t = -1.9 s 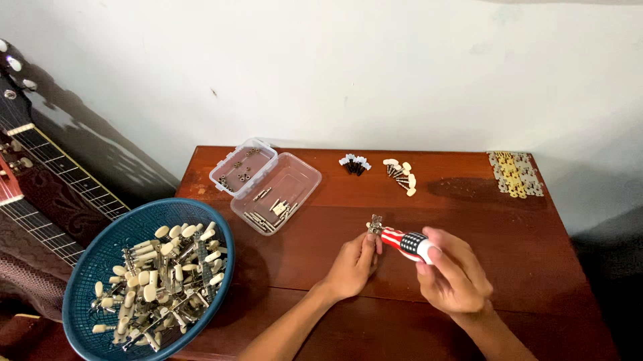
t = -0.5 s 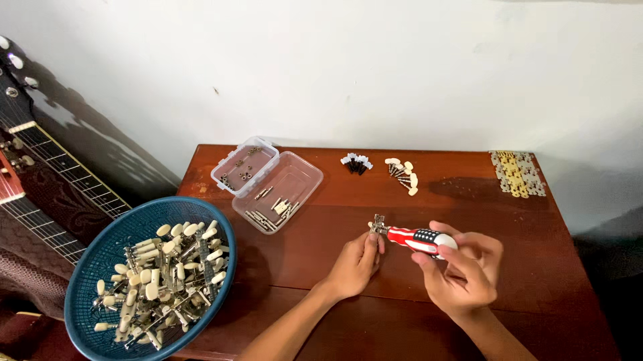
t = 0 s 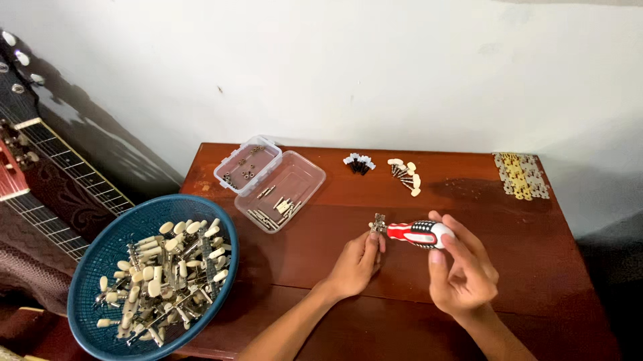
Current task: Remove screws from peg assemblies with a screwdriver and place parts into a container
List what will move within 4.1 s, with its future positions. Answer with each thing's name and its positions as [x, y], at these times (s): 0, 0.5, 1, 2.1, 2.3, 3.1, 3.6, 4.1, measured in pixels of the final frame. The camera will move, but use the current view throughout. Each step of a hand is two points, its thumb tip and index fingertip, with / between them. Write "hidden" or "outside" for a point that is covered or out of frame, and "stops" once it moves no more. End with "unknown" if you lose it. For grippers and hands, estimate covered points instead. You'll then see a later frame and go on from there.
right hand: [433, 250]/[440, 238] [417, 260]/[445, 253] [418, 262]/[447, 244] [421, 256]/[445, 245] [429, 264]/[447, 245] [445, 251]/[457, 223] [426, 261]/[440, 237] [439, 265]/[445, 233]

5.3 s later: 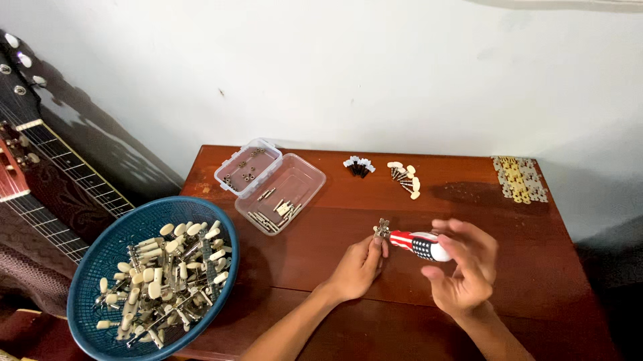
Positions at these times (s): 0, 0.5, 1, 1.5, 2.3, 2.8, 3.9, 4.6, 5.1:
stars-and-stripes screwdriver: [417, 244] [417, 239] [431, 227] [444, 226] [442, 242] [432, 242] stops
metal tuner mounting plate: [383, 230] [381, 229] [378, 227] [372, 222] [360, 211] [360, 212] [374, 222] [372, 216] [371, 212]
small metal tuner gear: hidden hidden [380, 231] [408, 210] [408, 210] [408, 210] hidden hidden hidden
tuning key with cream button: hidden hidden hidden [384, 224] [372, 212] [372, 212] [382, 226] hidden hidden
left hand: [378, 238]/[384, 257] [377, 238]/[383, 257] [373, 234]/[380, 254] [370, 231]/[379, 250] [355, 220]/[367, 229] [355, 220]/[368, 230] [365, 230]/[369, 238] unknown
right hand: [433, 265]/[443, 236] [415, 254]/[440, 232] [446, 227]/[469, 204] [462, 218]/[481, 194] [423, 242]/[424, 221] [413, 279]/[413, 278] [277, 186]/[281, 187] [235, 181]/[241, 180] [279, 151]/[280, 151]

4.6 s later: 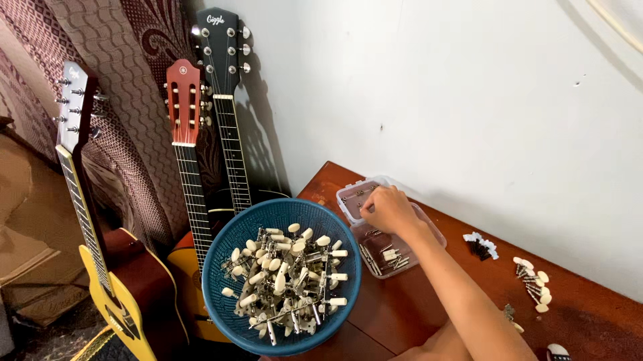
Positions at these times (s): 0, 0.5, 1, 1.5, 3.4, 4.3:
metal tuner mounting plate: [509, 319] [507, 312] [485, 296] [482, 296] [479, 290] [462, 279]
small metal tuner gear: hidden hidden hidden [569, 328] [355, 207] hidden
tuning key with cream button: hidden hidden [500, 303] [497, 303] [492, 299] [475, 281]
right hand: [360, 211]/[363, 211] [432, 208]/[430, 207] [535, 309]/[544, 303] [547, 325]/[547, 324] [362, 207]/[358, 209] [485, 327]/[494, 312]

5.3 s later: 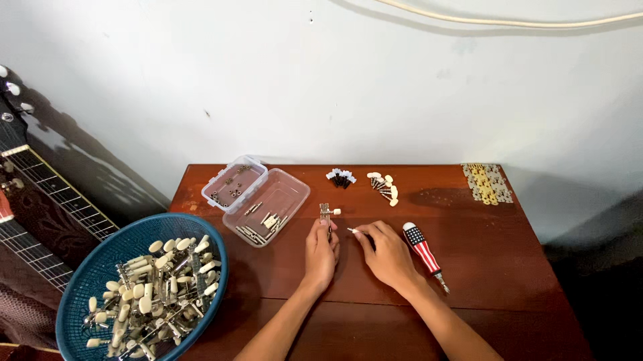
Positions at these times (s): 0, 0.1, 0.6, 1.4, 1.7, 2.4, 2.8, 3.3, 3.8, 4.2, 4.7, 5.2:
metal tuner mounting plate: [325, 214] [325, 213] [325, 210] [319, 212] [330, 217] [360, 228] [360, 230] [352, 225] [353, 224] [359, 225] [363, 237] [359, 234]
string post with white roller: [354, 231] [354, 226] [345, 211] [275, 211] stops
tuning key with cream button: [335, 212] [335, 211] [338, 212] [344, 213] [349, 218] [360, 230] [367, 237] [369, 243] [391, 198] [391, 190] stops
left hand: [323, 223]/[336, 230] [324, 223]/[337, 230] [324, 222]/[337, 227] [332, 231]/[334, 240] [331, 225]/[341, 236] [356, 234]/[364, 250] [355, 235]/[361, 252] [350, 232]/[359, 247] [348, 231]/[356, 245] [352, 230]/[362, 246] [359, 230]/[364, 242] [353, 228]/[361, 234]
right hand: [357, 236]/[356, 233] [359, 232]/[358, 230] [344, 219]/[343, 211] [269, 207]/[266, 212] [281, 207]/[278, 201] [370, 237]/[368, 233] [369, 232]/[366, 245] [369, 236]/[360, 249] [393, 197]/[393, 195] [389, 190]/[394, 194] [357, 260]/[368, 241] [371, 252]/[374, 241]

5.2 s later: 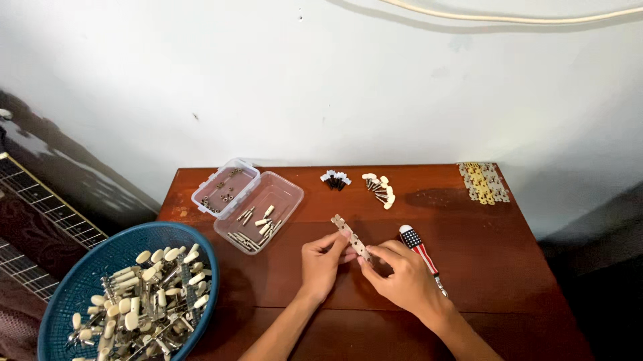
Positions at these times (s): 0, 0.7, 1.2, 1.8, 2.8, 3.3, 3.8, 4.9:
stars-and-stripes screwdriver: [421, 254] [421, 254] [421, 254] [421, 254] [399, 251] [386, 286] stops
metal tuner mounting plate: [353, 240] [447, 177] [455, 179] [459, 174] [462, 182] stops
three-peg tuner assembly: hidden hidden hidden hidden hidden hidden [135, 314] [199, 275]
left hand: [347, 233]/[355, 238] [350, 238]/[360, 247] [352, 243]/[360, 250] [354, 244]/[362, 253] [359, 239]/[365, 246] [351, 247]/[356, 255] unknown
right hand: [365, 257]/[368, 246] [449, 194]/[447, 206] [456, 191]/[473, 204] [460, 186]/[462, 199] [391, 260]/[406, 237] [390, 223]/[403, 195] [131, 333]/[133, 297] [235, 275]/[230, 265]

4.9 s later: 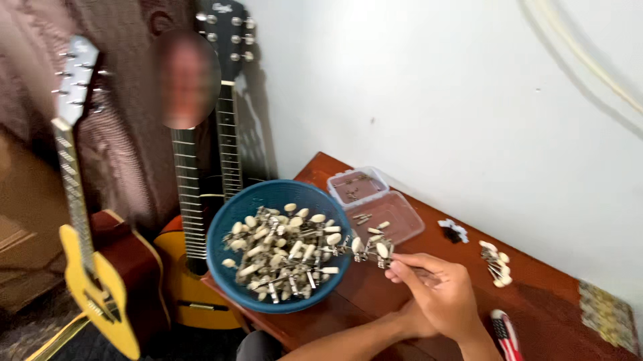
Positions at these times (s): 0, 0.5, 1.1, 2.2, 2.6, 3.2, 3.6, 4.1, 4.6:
stars-and-stripes screwdriver: [506, 337] [506, 337] [506, 337] [506, 337] [575, 351] [608, 343] [612, 346] [610, 344] [604, 341]
three-peg tuner assembly: [362, 252] [471, 309] [481, 314] [476, 293] [478, 293] [474, 287] [473, 289] [471, 289] [466, 287]
left hand: [449, 297]/[453, 293] [465, 299]/[478, 308] [473, 284]/[487, 311] [479, 294]/[489, 280] [476, 288]/[490, 284] [478, 295]/[479, 274] [478, 302]/[478, 279] [475, 302]/[476, 277] [470, 303]/[469, 277]
right hand: [395, 270]/[391, 259] [515, 321]/[502, 311] [518, 317]/[506, 311] [490, 333]/[475, 316] [506, 346]/[528, 356] [566, 339]/[572, 328] [571, 346]/[568, 334] [571, 346]/[568, 335] [551, 339]/[563, 330]

